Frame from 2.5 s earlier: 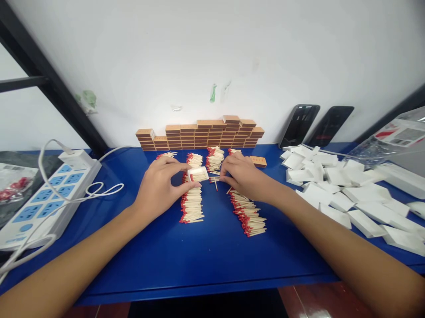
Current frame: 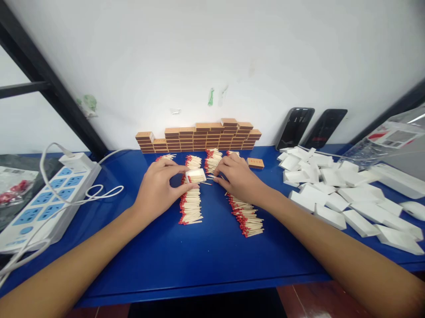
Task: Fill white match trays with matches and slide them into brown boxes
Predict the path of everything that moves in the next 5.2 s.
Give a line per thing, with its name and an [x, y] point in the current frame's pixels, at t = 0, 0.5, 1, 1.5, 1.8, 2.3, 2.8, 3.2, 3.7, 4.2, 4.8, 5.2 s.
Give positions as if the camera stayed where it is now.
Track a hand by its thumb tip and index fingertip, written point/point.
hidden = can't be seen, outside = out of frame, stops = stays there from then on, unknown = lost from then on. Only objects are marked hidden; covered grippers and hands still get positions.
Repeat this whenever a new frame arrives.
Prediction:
white match tray: [196, 176] [197, 178] [199, 181] [202, 184] [203, 186] [194, 172] [196, 175] [196, 175] [196, 176] [196, 176] [201, 181] [202, 182]
small bunch of red-tipped matches: [212, 178] [211, 181] [202, 179] [203, 183] hidden hidden hidden hidden hidden hidden hidden hidden
small bunch of red-tipped matches: hidden hidden hidden hidden hidden hidden hidden hidden [212, 176] [212, 174] [203, 180] [202, 182]
left hand: [195, 184]/[189, 171] [196, 186]/[190, 172] [199, 190]/[193, 174] [203, 195]/[197, 178] [203, 197]/[198, 179] [194, 181]/[186, 168] [197, 183]/[188, 170] [197, 183]/[189, 169] [197, 184]/[189, 170] [196, 184]/[189, 171] [202, 192]/[197, 175] [202, 191]/[197, 175]
right hand: [215, 178]/[216, 178] [214, 178]/[217, 180] [209, 177]/[213, 178] [206, 182]/[208, 182] [206, 181]/[207, 185] [218, 171]/[219, 173] [214, 174]/[217, 176] [215, 174]/[216, 176] [214, 175]/[214, 174] [217, 170]/[219, 173] [207, 179]/[206, 180] [208, 180]/[207, 183]

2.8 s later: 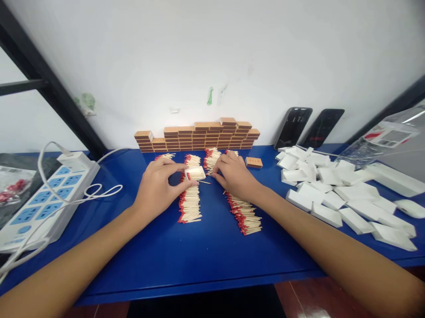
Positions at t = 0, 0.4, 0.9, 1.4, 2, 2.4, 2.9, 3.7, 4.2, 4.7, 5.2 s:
white match tray: [195, 174] [195, 174] [195, 175] [195, 175] [200, 180] [201, 181] [194, 174] stops
small bunch of red-tipped matches: hidden hidden [211, 175] [211, 173] [202, 179] [201, 181] hidden hidden hidden hidden hidden
left hand: [196, 182]/[188, 169] [196, 182]/[188, 168] [196, 183]/[188, 169] [195, 183]/[188, 170] [201, 191]/[196, 174] [201, 190]/[196, 174] [195, 182]/[187, 168] stops
right hand: [213, 173]/[216, 175] [214, 173]/[215, 175] [213, 174]/[213, 173] [216, 170]/[218, 172] [206, 178]/[205, 179] [207, 179]/[206, 182] [222, 173]/[230, 178] [209, 181]/[208, 184] [217, 180]/[212, 184] [215, 181]/[216, 184] [217, 170]/[219, 175]

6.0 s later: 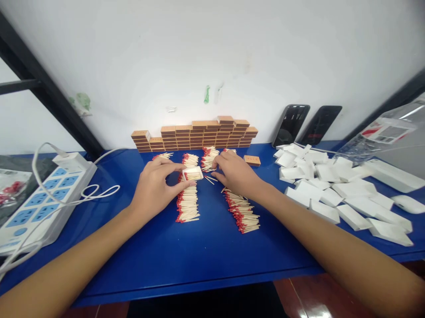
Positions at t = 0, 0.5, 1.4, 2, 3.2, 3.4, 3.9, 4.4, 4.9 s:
small bunch of red-tipped matches: hidden [211, 176] [209, 175] [207, 176] [207, 183] [208, 181] [204, 172] [200, 179] hidden
left hand: [193, 182]/[185, 168] [193, 182]/[185, 167] [193, 183]/[186, 169] [192, 180]/[184, 167] [192, 181]/[185, 169] [193, 182]/[185, 168] [197, 187]/[191, 173] [198, 190]/[192, 174] [192, 181]/[184, 168]
right hand: [213, 173]/[214, 170] [217, 173]/[220, 177] [212, 173]/[215, 175] [212, 176]/[216, 179] [209, 181]/[212, 184] [210, 179]/[213, 182] [207, 171]/[210, 174] [203, 176]/[204, 177] [214, 172]/[213, 176]

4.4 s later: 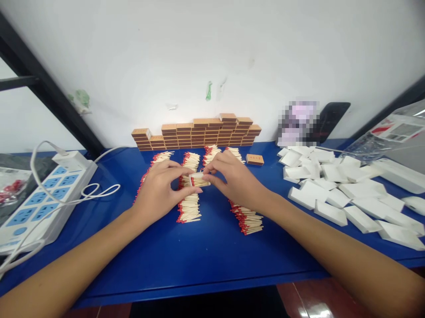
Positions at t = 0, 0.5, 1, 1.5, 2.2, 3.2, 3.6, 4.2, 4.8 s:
white match tray: [200, 179] [193, 172] [193, 172] [193, 172] [193, 173] [195, 176] [202, 182] [196, 175] [195, 175]
left hand: [200, 189]/[194, 173] [194, 181]/[185, 167] [194, 181]/[186, 167] [194, 181]/[186, 168] [193, 181]/[187, 168] [196, 184]/[189, 169] [203, 192]/[197, 176] [196, 184]/[188, 169] [195, 183]/[188, 169]
right hand: [205, 175]/[206, 177] [216, 171]/[215, 175] [217, 177]/[217, 181] [222, 179]/[223, 182] [210, 182]/[210, 181] [217, 167]/[220, 171] [210, 173]/[213, 178] [217, 171]/[218, 170] [217, 175]/[220, 180]

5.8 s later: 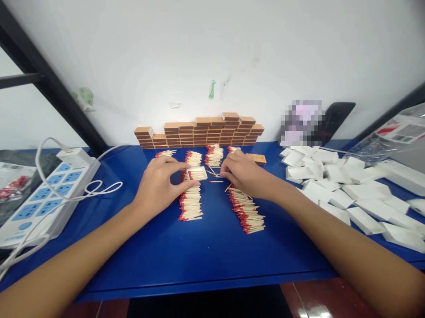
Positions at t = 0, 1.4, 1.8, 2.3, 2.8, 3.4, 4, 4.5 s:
white match tray: [197, 174] [198, 175] [197, 175] [197, 175] [198, 175] [203, 182] stops
small bunch of red-tipped matches: [216, 175] [214, 183] [216, 176] [213, 187] [216, 173] stops
left hand: [197, 182]/[190, 168] [197, 183]/[190, 169] [198, 184]/[191, 169] [198, 183]/[190, 168] [198, 183]/[191, 168] [203, 191]/[199, 174] stops
right hand: [222, 171]/[225, 176] [216, 180]/[220, 182] [218, 175]/[223, 177] [215, 185]/[219, 188] [218, 171]/[223, 174] stops

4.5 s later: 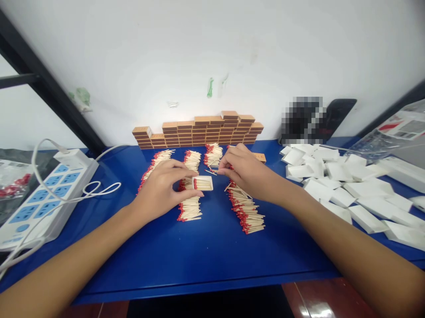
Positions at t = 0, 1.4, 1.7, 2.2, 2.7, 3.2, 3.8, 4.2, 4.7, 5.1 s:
white match tray: [203, 183] [202, 179] [202, 181] [201, 180] [195, 170] stops
small bunch of red-tipped matches: [215, 170] [205, 172] [203, 180] hidden hidden hidden hidden hidden hidden hidden
small bunch of red-tipped matches: hidden hidden hidden hidden hidden [213, 175] [211, 176] [211, 181] [211, 184] [211, 186]
left hand: [204, 193]/[199, 176] [202, 190]/[196, 172] [203, 192]/[198, 174] [202, 189]/[197, 172] [195, 179]/[187, 165] stops
right hand: [219, 169]/[223, 174] [210, 171]/[212, 174] [206, 179]/[207, 182] [207, 180]/[208, 181] [211, 172]/[215, 169] [218, 165]/[219, 168] [210, 177]/[213, 177] [212, 174]/[216, 178] [210, 181]/[211, 180] [210, 191]/[213, 188]

